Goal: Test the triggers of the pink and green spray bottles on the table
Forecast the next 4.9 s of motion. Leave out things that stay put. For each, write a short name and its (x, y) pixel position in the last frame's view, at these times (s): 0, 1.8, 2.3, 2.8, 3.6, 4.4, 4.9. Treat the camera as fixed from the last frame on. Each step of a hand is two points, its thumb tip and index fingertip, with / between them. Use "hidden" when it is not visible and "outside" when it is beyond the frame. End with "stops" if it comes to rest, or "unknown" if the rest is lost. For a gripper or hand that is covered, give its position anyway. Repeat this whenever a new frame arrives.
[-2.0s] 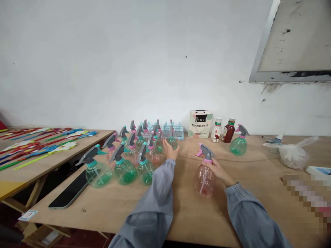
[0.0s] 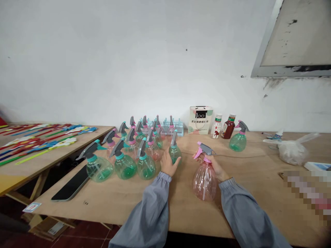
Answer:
pink spray bottle: (205, 179) hidden hidden (252, 148) stops
green spray bottle: (174, 152) (175, 151) (175, 151) (180, 155) (206, 168) (206, 174) (205, 176)
pink spray bottle: (172, 131) (172, 131) (172, 131) (172, 131) (172, 131) (177, 147) (175, 156)
left hand: (178, 157)/(169, 146) (179, 157)/(169, 146) (179, 157)/(169, 146) (185, 161)/(176, 150) (178, 133)/(167, 128) (181, 150)/(175, 143) (179, 161)/(173, 151)

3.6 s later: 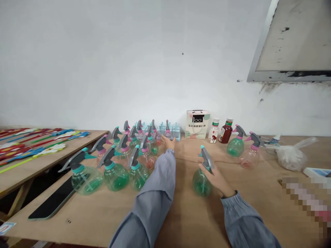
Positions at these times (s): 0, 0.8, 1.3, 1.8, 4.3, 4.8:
green spray bottle: (203, 178) (202, 189) (202, 191) (201, 191) hidden hidden
pink spray bottle: (168, 136) (173, 154) (170, 165) stops
left hand: (174, 138)/(162, 133) (178, 157)/(171, 150) (175, 170)/(168, 159) stops
right hand: (199, 165)/(200, 155) (201, 162)/(196, 158) (201, 162)/(196, 161) (204, 163)/(198, 159) unknown

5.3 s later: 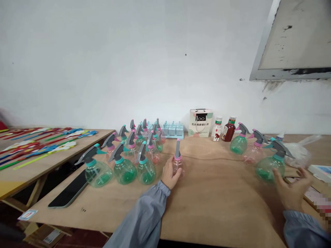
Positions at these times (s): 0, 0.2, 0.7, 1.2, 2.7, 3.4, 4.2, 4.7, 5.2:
pink spray bottle: (177, 163) (184, 165) (195, 172) (209, 178) (203, 181) (203, 180) hidden hidden (299, 187)
green spray bottle: (146, 169) (146, 169) (146, 169) (154, 164) (167, 163) (167, 162) (169, 163) (168, 162) (178, 168)
left hand: (180, 168)/(175, 156) (185, 172)/(181, 158) (176, 171)/(167, 161) (162, 159)/(153, 154) (175, 164)/(165, 153) (175, 164)/(166, 153) (174, 164)/(166, 155) (174, 164)/(166, 155) (177, 170)/(175, 156)

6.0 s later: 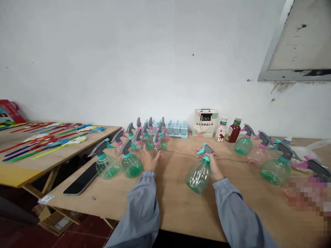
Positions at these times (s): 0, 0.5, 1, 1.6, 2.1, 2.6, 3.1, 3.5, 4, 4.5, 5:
green spray bottle: (200, 173) (204, 180) (202, 179) (207, 184) (201, 180) (214, 158) (225, 151) (226, 150) (228, 143) (228, 142) (227, 141)
pink spray bottle: (157, 151) (162, 152) (169, 157) (169, 157) (169, 156) (170, 156) (170, 156) (170, 156) (172, 157) (173, 158) (180, 161)
left hand: (158, 150)/(145, 143) (165, 157)/(157, 150) (171, 162)/(165, 153) (171, 161)/(165, 153) (172, 161)/(165, 152) (172, 161)/(165, 152) (172, 161)/(166, 152) (172, 161)/(166, 153) (173, 162)/(168, 153) (175, 164)/(170, 154) (185, 168)/(175, 157)
right hand: (204, 153)/(201, 148) (206, 155)/(200, 151) (205, 155)/(202, 152) (206, 159)/(200, 154) (205, 157)/(201, 152) (219, 143)/(219, 142) (225, 142)/(226, 142) (218, 154)/(236, 148) (221, 146)/(237, 147) (222, 146)/(237, 146) (206, 150)/(212, 145)

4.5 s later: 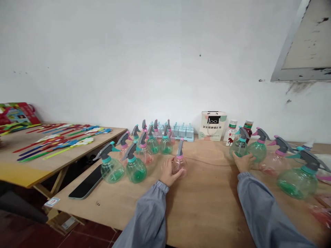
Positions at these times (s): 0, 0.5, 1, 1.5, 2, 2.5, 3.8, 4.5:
pink spray bottle: (179, 163) (187, 167) (202, 179) (211, 185) (218, 191) (221, 192) (216, 192) (227, 170)
green spray bottle: (166, 143) (166, 143) (166, 143) (166, 143) (178, 161) (179, 165) stops
left hand: (182, 169)/(175, 158) (192, 175)/(182, 162) (177, 154)/(170, 147) (172, 145)/(165, 138) (184, 165)/(175, 152) (183, 169)/(177, 155) stops
right hand: (232, 151)/(249, 152) (215, 156)/(221, 150) (196, 171)/(195, 164) (206, 165)/(204, 164) (215, 161)/(206, 161) (219, 162)/(209, 162) (214, 163)/(208, 164) (230, 153)/(228, 149)

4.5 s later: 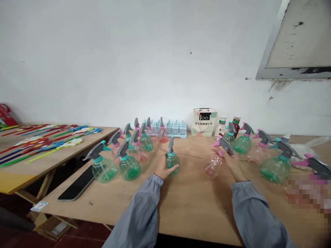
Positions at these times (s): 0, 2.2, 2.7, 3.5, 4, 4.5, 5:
pink spray bottle: (216, 162) (240, 148) stops
green spray bottle: (172, 161) (194, 172) (200, 173) (204, 180) (206, 186) (204, 186) (203, 182)
pink spray bottle: (162, 134) (162, 134) (163, 131) (168, 160) (172, 163) stops
left hand: (177, 165)/(171, 150) (192, 176)/(190, 160) (166, 131)/(158, 125) (174, 162)/(165, 149) (175, 167)/(170, 156) stops
right hand: (219, 147)/(217, 143) (193, 164)/(197, 148) (199, 166)/(199, 152) (205, 158)/(199, 152) (205, 163)/(196, 157) (202, 160)/(198, 159) (204, 158)/(201, 159)

